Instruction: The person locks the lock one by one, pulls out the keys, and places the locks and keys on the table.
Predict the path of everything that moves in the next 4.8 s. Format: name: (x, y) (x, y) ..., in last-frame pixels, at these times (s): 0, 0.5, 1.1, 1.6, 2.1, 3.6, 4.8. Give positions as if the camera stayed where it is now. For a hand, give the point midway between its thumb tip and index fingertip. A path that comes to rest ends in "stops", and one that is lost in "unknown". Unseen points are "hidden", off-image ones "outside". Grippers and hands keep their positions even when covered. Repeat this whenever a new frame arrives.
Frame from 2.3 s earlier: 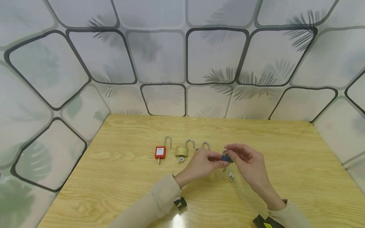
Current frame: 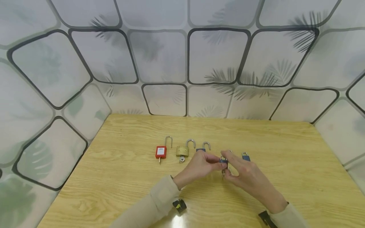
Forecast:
small blue padlock: (224, 161) (221, 155) (219, 151) (219, 152) (214, 146) (211, 149) (217, 156)
small padlock's bunch of keys: (224, 172) (222, 167) (220, 163) (220, 166) (220, 169) (216, 181) (217, 179)
left hand: (226, 165) (223, 160) (220, 154) (221, 154) (216, 148) (214, 151) (217, 159)
right hand: (224, 161) (225, 156) (222, 159) (221, 160) (220, 164) (220, 179) (232, 176)

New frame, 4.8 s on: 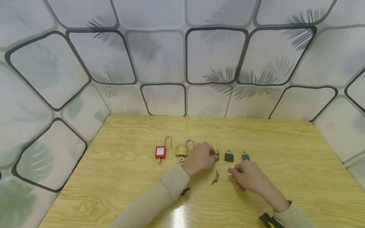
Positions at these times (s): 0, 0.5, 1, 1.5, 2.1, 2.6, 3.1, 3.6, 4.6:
large blue padlock: hidden hidden hidden (201, 151) (202, 154) (202, 153) (204, 151) (209, 152) (217, 163)
large padlock's silver keys: hidden hidden hidden hidden hidden (201, 164) (205, 163) (210, 162) (216, 174)
left hand: (216, 158) (213, 157) (207, 152) (200, 155) (202, 159) (203, 159) (205, 154) (211, 156) (219, 166)
right hand: (231, 175) (231, 176) (232, 177) (231, 178) (231, 178) (231, 177) (229, 165) (230, 149) (223, 149)

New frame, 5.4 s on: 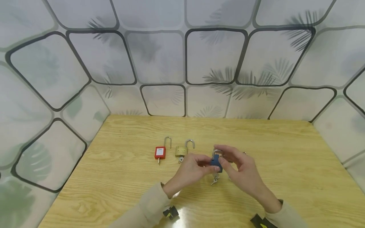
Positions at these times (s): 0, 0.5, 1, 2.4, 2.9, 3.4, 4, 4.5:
large blue padlock: (217, 163) (216, 164) (215, 164) (215, 167) (214, 166) (213, 162) (210, 155) (209, 155)
large padlock's silver keys: (215, 175) (215, 175) (214, 176) (213, 177) (212, 177) (214, 173) (212, 165) (211, 165)
left hand: (219, 166) (217, 165) (217, 164) (216, 165) (215, 165) (213, 164) (210, 157) (210, 156)
right hand: (218, 153) (218, 160) (217, 161) (216, 163) (215, 163) (217, 160) (213, 165) (210, 165)

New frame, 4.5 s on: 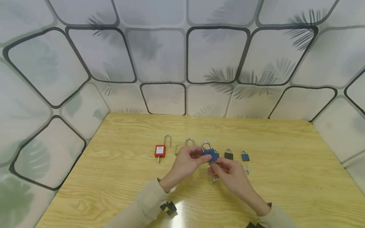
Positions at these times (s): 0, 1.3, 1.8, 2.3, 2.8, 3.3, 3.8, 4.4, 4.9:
large blue padlock: (210, 155) (196, 143) (193, 143) (192, 143) (192, 144) (193, 145) (198, 150) (200, 154) (200, 155)
large padlock's silver keys: (212, 165) (209, 168) hidden hidden hidden hidden (199, 173) stops
left hand: (210, 156) (196, 142) (194, 142) (193, 142) (192, 143) (193, 143) (199, 150) (201, 154) (199, 154)
right hand: (210, 164) (208, 173) unknown

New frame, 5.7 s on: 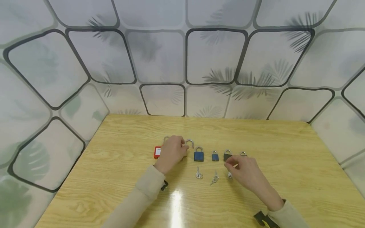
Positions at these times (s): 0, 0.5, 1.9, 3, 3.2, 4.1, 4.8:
brass padlock with key: hidden hidden (182, 149) (195, 152) (197, 154) (203, 160) (207, 162)
left hand: (187, 146) (182, 154) (181, 153) (195, 153) (197, 155) (204, 161) (207, 163)
right hand: (225, 164) (225, 165) (225, 164) (218, 154) (218, 153) (219, 152) (220, 147)

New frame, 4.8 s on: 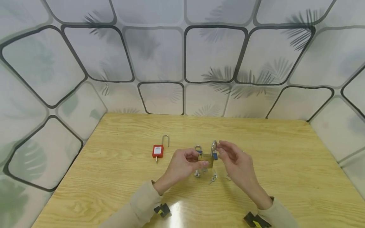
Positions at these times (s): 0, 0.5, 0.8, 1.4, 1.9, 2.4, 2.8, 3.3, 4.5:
right hand: (219, 146) (215, 145) (212, 146) (209, 148) (206, 149) (206, 152) (206, 155) (204, 158) (205, 159)

